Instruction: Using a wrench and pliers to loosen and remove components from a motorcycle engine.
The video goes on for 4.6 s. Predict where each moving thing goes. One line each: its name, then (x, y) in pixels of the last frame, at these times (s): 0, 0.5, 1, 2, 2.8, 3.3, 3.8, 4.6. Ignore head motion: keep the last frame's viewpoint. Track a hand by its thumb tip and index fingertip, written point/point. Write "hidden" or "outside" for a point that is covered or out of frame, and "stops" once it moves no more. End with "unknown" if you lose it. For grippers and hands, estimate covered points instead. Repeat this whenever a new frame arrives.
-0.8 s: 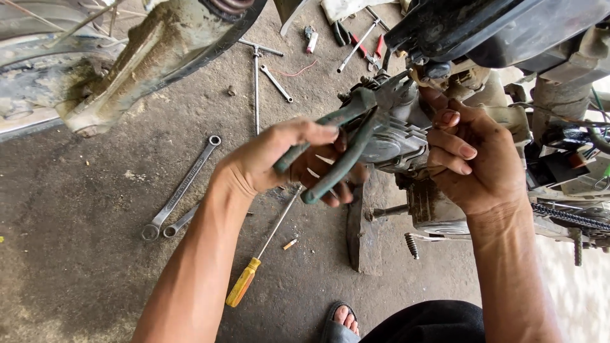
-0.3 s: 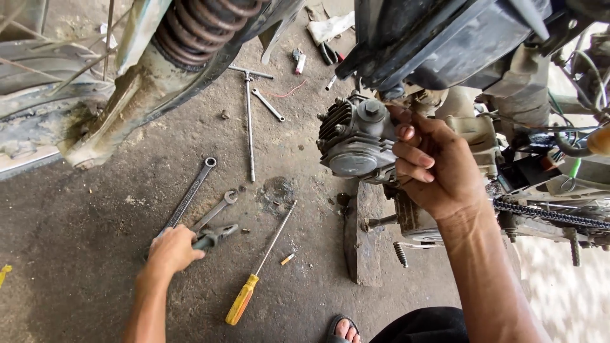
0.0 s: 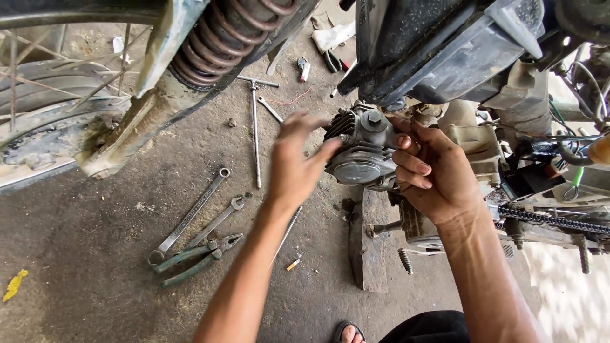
left hand: (339, 138)/(330, 122) (380, 111)/(376, 108) (373, 112)/(373, 114) (397, 114)/(384, 134) (375, 111)/(372, 131) (394, 124)/(386, 124) (377, 117)/(379, 116) (345, 176)/(354, 166)

